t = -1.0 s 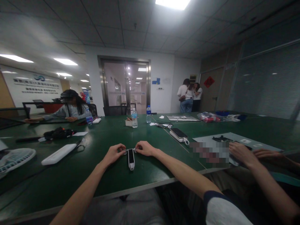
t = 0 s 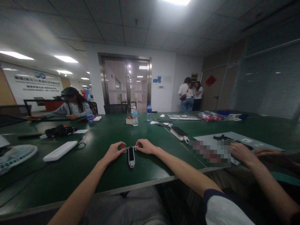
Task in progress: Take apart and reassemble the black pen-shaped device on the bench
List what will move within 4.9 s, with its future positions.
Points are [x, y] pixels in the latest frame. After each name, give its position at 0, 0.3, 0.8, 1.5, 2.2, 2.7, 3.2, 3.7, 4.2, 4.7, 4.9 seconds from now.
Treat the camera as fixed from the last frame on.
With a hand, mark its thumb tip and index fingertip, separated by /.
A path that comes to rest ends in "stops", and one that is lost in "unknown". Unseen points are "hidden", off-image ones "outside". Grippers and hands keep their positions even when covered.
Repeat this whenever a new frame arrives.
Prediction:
black and silver pen-shaped device: [131, 156] [131, 156] [131, 156] [131, 156] [133, 157] [133, 159] [145, 139] [151, 129] stops
right hand: [137, 148]/[137, 147] [136, 148]/[137, 148] [136, 148]/[136, 147] [136, 147]/[136, 146] [128, 151]/[131, 144] [128, 152]/[127, 146] unknown

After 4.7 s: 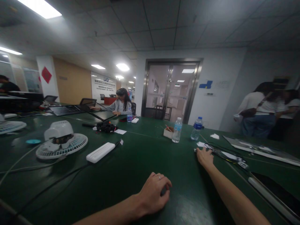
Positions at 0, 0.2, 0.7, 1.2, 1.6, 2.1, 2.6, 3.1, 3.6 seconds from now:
right hand: [199, 151]/[197, 150] [200, 150]/[197, 148] [199, 151]/[197, 149] [199, 151]/[197, 149] [199, 151]/[197, 149] [199, 150]/[197, 148] [199, 150]/[200, 147] [199, 150]/[211, 151] [199, 150]/[212, 151]

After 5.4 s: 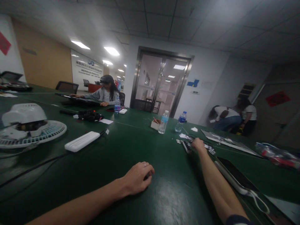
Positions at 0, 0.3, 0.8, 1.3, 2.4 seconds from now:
right hand: [192, 142]/[190, 140] [178, 141]/[176, 138] [175, 140]/[174, 139] [184, 146]/[186, 144] [183, 145]/[185, 143]

